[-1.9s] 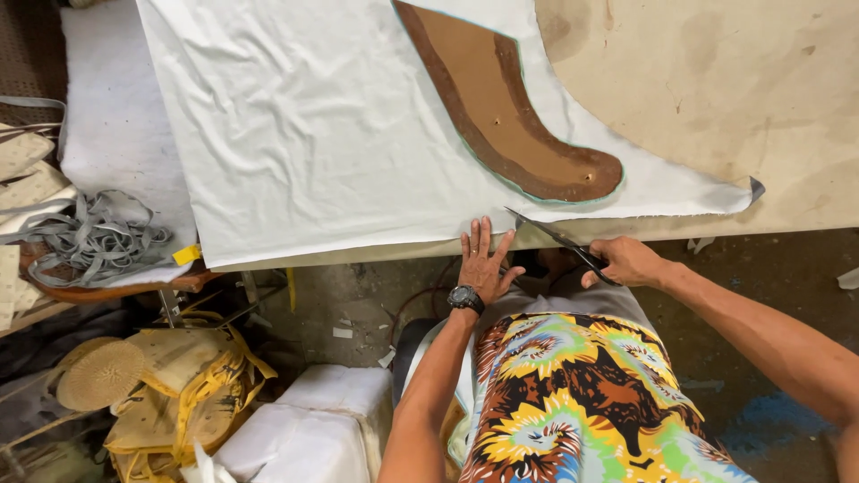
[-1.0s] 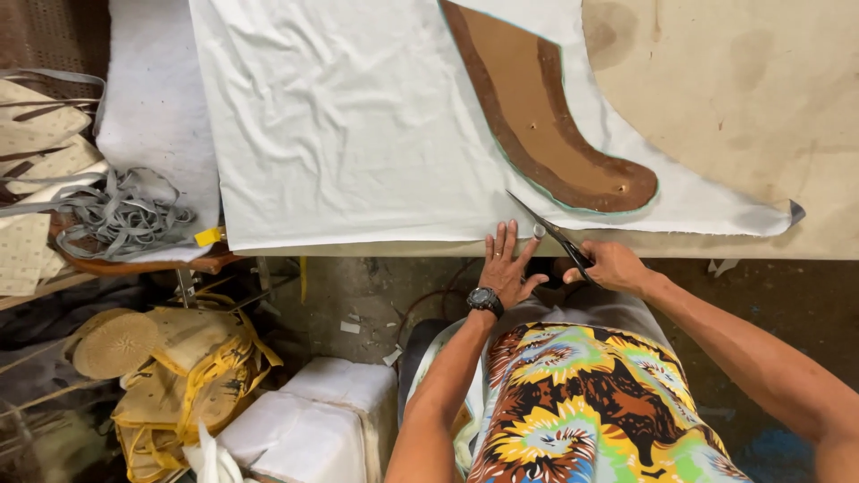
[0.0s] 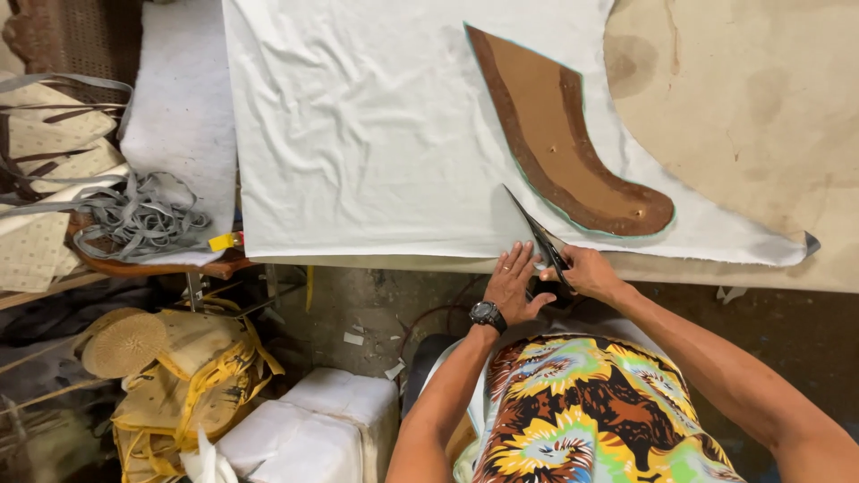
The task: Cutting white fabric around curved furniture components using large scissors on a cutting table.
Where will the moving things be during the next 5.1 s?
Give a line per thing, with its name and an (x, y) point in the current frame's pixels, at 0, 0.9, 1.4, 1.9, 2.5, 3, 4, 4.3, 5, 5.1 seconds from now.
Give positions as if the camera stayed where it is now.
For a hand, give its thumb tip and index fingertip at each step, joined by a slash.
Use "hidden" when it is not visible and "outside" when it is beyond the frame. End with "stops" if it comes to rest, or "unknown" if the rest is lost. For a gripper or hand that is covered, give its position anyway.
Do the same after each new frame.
large black scissors: (540, 235) (511, 213) (501, 198) (497, 191) (492, 174) (482, 159) (461, 117) (461, 110) (450, 77) (448, 73)
left hand: (558, 299)/(540, 253) (465, 263)/(465, 230) (466, 266)/(466, 228) (464, 268)/(466, 228) (465, 265)/(466, 226) (463, 265)/(463, 226) (456, 258)/(461, 226) stops
right hand: (539, 277)/(564, 275) (499, 248)/(525, 249) (489, 234)/(514, 236) (483, 227)/(508, 233) (478, 208)/(504, 215) (466, 192)/(493, 197) (444, 145)/(472, 156) (442, 141)/(470, 150) (428, 114)/(460, 120) (429, 107)/(461, 117)

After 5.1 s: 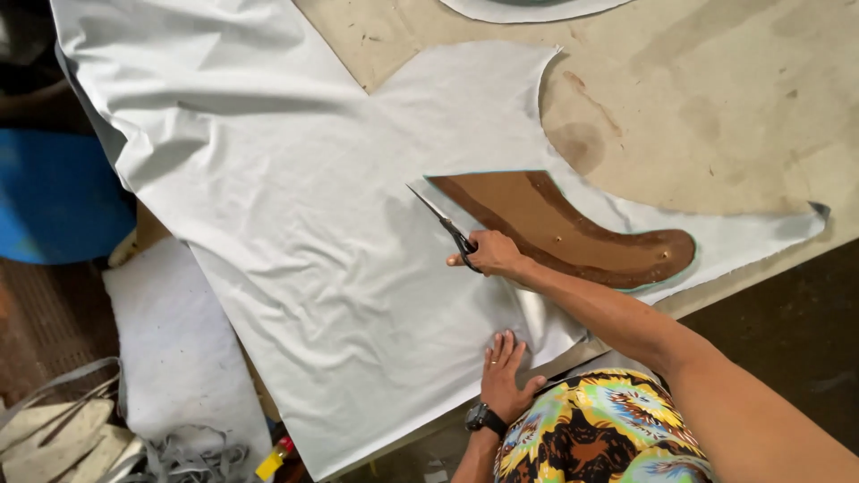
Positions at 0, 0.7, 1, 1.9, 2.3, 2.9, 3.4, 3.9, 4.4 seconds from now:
large black scissors: (448, 225) (436, 230) (481, 234) (598, 118) (588, 114) (565, 116) (543, 115) (519, 117) (495, 115)
left hand: (545, 375)/(523, 340) (534, 386)/(523, 345) (537, 361)/(522, 342) (571, 215)/(529, 206) stops
right hand: (447, 261)/(479, 254) (427, 264)/(455, 261) (491, 270)/(520, 262) (633, 136)/(639, 120) (630, 130)/(637, 114) (603, 129)/(610, 111) (582, 130)/(588, 113) (552, 131)/(558, 113) (523, 128)/(542, 106)

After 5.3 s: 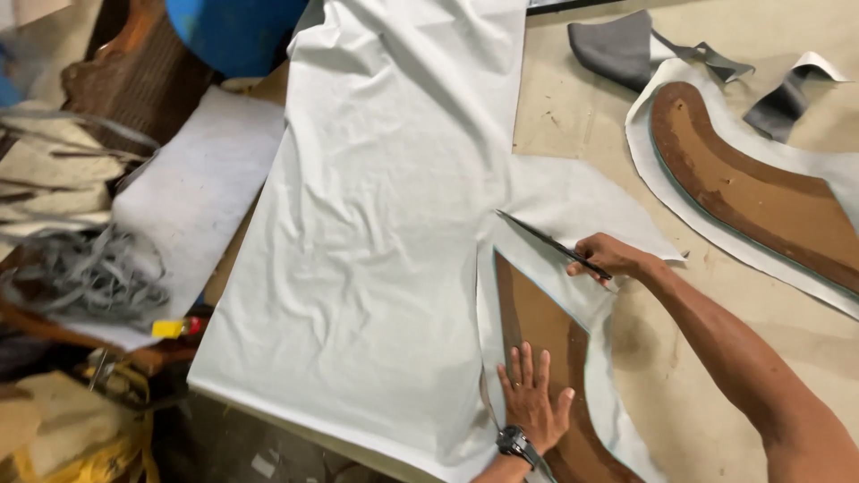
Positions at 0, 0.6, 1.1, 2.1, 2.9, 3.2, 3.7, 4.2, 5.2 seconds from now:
large black scissors: (554, 244) (537, 326) (473, 314) (467, 265) (572, 258) (558, 248) (544, 213) (547, 200) outside
left hand: (570, 392)/(544, 351) (483, 327)/(462, 293) (462, 311)/(455, 307) (452, 303)/(445, 302) (492, 289)/(485, 272) (493, 295)/(485, 277) (493, 290)/(487, 271) (496, 289)/(489, 270) outside/(646, 475)
right hand: (563, 274)/(592, 268) (522, 366)/(536, 372) (446, 351)/(462, 365) (440, 278)/(453, 303) (574, 296)/(599, 294) (572, 281)/(596, 278) (571, 238)/(591, 221) (580, 225)/(593, 204) outside

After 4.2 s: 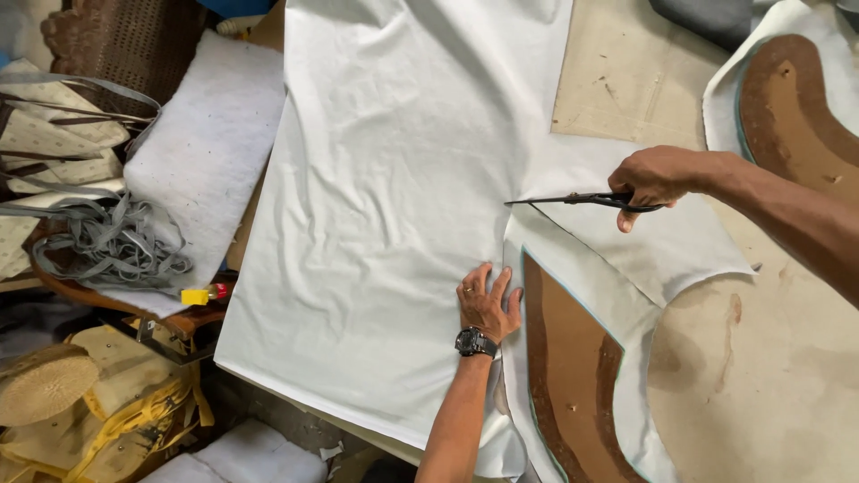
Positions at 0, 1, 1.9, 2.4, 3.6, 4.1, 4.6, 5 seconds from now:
large black scissors: (582, 199) outside outside outside outside outside outside outside
left hand: (516, 291)/(509, 272) outside outside outside outside outside outside outside
right hand: (621, 233)/(641, 206) outside outside outside outside outside outside outside

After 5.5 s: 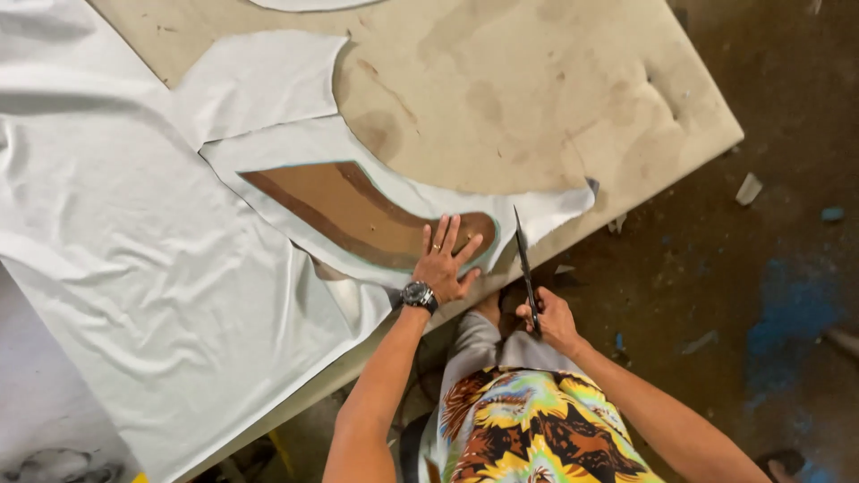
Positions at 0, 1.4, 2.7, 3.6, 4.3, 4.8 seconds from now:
large black scissors: (526, 267) (549, 211) (507, 179) (507, 184) (492, 194) (477, 205)
left hand: (479, 269)/(484, 235) (506, 235)/(486, 222) (501, 226)/(469, 215) (503, 227)/(471, 216) (504, 225)/(472, 214) (489, 234)/(471, 220)
right hand: (512, 307)/(526, 310) (581, 250)/(596, 231) (546, 194)/(550, 167) (533, 204)/(543, 175) (525, 216)/(536, 195) (505, 233)/(521, 215)

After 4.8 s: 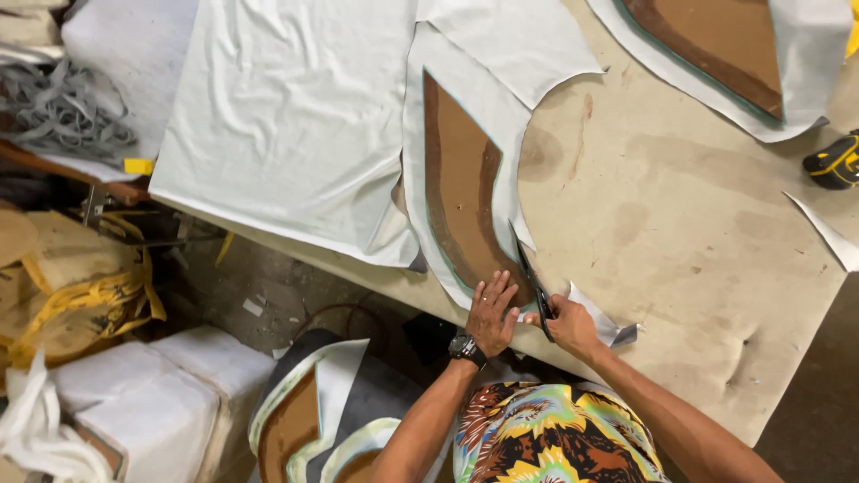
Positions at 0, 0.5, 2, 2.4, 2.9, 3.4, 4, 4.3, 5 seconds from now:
large black scissors: (532, 278) (516, 268) (496, 235) (494, 229) (621, 203) (674, 193) stops
curved brown panel on white fabric backing: (462, 197) (462, 197) (462, 197) (462, 197) (462, 197) (462, 197) (462, 197) (467, 201) (485, 208)
small white fabric scrap with grey tip: (600, 319) (600, 319) (600, 319) (600, 319) (600, 319) (614, 319) (714, 329) hidden hidden
left hand: (518, 307)/(518, 285) (481, 280)/(486, 273) (450, 262)/(456, 252) (449, 264)/(455, 252) (441, 223)/(436, 207) (452, 261)/(449, 247) (389, 231)/(391, 222) (424, 67)/(430, 48) (441, 73)/(433, 64)
right hand: (526, 316)/(549, 317) (504, 309)/(529, 318) (470, 265)/(487, 283) (466, 254)/(485, 272) (597, 244)/(616, 249) (580, 327)/(586, 311) (684, 334)/(686, 333) (539, 319)/(552, 326) (564, 323)/(561, 330)

